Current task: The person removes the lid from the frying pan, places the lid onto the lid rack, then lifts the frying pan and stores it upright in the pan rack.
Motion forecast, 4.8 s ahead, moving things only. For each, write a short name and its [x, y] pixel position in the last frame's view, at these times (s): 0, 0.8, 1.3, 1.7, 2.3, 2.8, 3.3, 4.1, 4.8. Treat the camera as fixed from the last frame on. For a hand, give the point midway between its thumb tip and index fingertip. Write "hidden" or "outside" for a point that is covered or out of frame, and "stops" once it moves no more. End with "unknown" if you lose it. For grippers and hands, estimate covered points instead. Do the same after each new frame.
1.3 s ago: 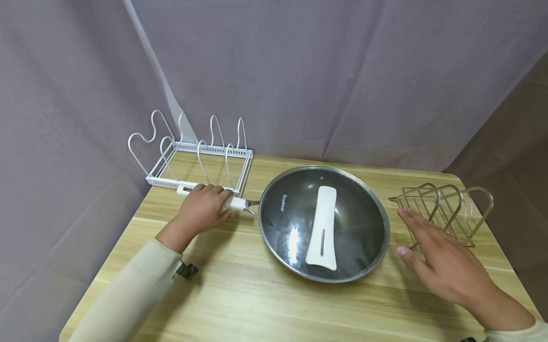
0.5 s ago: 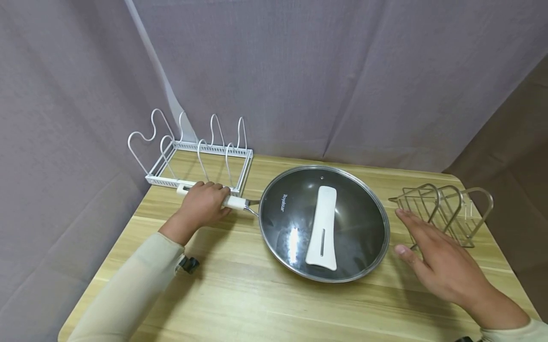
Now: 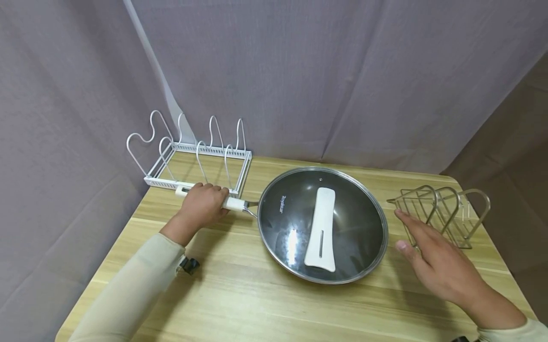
right hand: [405, 224] [398, 220] [396, 220] [393, 218] [386, 217] [378, 219] [374, 222] [361, 225] [350, 227]

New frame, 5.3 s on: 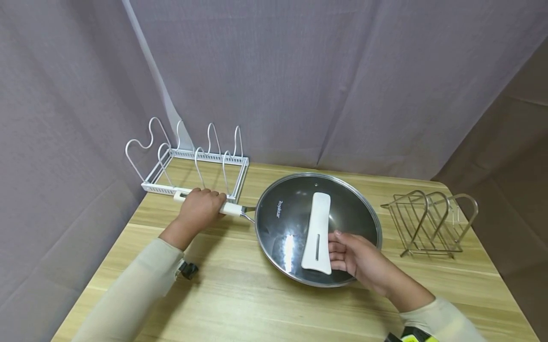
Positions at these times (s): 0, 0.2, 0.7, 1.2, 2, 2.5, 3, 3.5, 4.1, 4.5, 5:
right hand: [334, 237] [331, 240] [324, 239] [322, 232] [317, 233] [318, 233] [317, 234] [318, 234] [319, 233] [319, 232] [324, 231]

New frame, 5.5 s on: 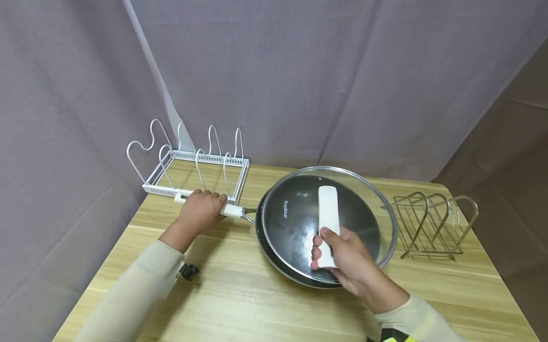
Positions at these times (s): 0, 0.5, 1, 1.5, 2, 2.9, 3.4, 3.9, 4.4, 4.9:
glass lid with white handle: [330, 225] [333, 224] [335, 224] [341, 221] [348, 219] [359, 217] [365, 216] [372, 211] [379, 207] [385, 204]
left hand: [231, 207] [237, 211] [247, 205] [256, 205] [259, 205] [263, 206] stops
right hand: [327, 230] [331, 228] [333, 226] [339, 225] [346, 224] [354, 226] [358, 227] [363, 223] [365, 221] [367, 219]

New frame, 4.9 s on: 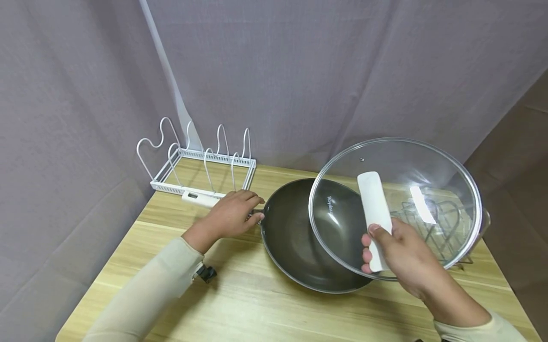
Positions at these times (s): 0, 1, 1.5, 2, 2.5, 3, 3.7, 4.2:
glass lid with white handle: [395, 209] [410, 201] [418, 198] [423, 195] [425, 195] [430, 196] [434, 195] [440, 195]
left hand: [273, 208] [279, 206] [283, 206] [289, 204] [294, 205] [300, 205] [309, 203] [316, 203]
right hand: [376, 224] [383, 222] [387, 222] [390, 222] [392, 224] [395, 224] [398, 224] [404, 225]

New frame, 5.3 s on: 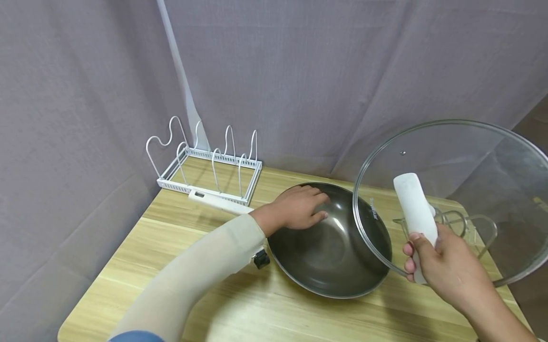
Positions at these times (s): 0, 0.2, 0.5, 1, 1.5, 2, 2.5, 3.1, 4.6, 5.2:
glass lid with white handle: [457, 203] [457, 203] [459, 204] [461, 204] [468, 205] [473, 205] [476, 206] [480, 206] [490, 203] [501, 204]
left hand: [337, 207] [339, 206] [340, 206] [344, 208] [349, 208] [355, 208] [358, 208] [364, 208] [374, 211] [379, 211]
right hand: [419, 233] [419, 233] [421, 234] [423, 234] [428, 235] [434, 237] [439, 237] [443, 237] [455, 237] [462, 237]

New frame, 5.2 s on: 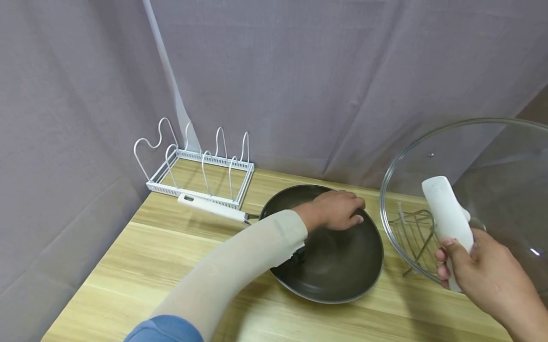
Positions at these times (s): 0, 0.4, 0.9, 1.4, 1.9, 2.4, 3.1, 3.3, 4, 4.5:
glass lid with white handle: [490, 207] [492, 208] [492, 209] [491, 207] [497, 207] [500, 208] [505, 207] [506, 207] [511, 206] [520, 206]
left hand: [371, 213] [373, 214] [378, 217] [380, 216] [386, 217] [387, 216] [390, 217] [392, 217] [396, 217] [401, 217]
right hand: [452, 240] [454, 243] [456, 240] [456, 238] [461, 238] [465, 239] [471, 239] [472, 239] [477, 238] [485, 238]

